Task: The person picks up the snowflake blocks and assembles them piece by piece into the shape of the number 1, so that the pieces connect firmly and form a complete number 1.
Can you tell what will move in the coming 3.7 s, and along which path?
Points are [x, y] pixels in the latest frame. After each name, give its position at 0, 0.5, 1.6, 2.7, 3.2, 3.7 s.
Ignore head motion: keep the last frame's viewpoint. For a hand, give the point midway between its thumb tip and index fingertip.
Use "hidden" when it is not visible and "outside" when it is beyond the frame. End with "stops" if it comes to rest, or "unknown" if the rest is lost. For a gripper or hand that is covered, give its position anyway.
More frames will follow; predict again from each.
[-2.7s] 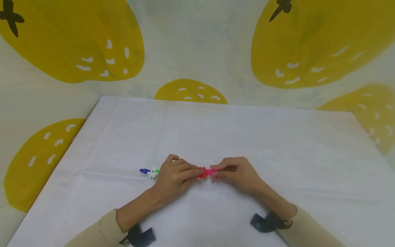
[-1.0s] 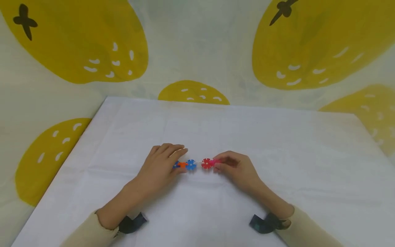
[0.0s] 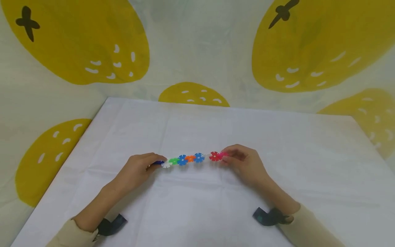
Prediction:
pink snowflake block: [222, 155] [237, 142] [233, 127] [222, 131] [220, 133] [219, 133]
multicolored chain of snowflake blocks: [187, 159] [204, 154] [219, 152] [220, 163] stops
left hand: [165, 166] [183, 167] [213, 178] [231, 196] [228, 197] [227, 198]
right hand: [226, 157] [243, 141] [237, 125] [223, 132] stops

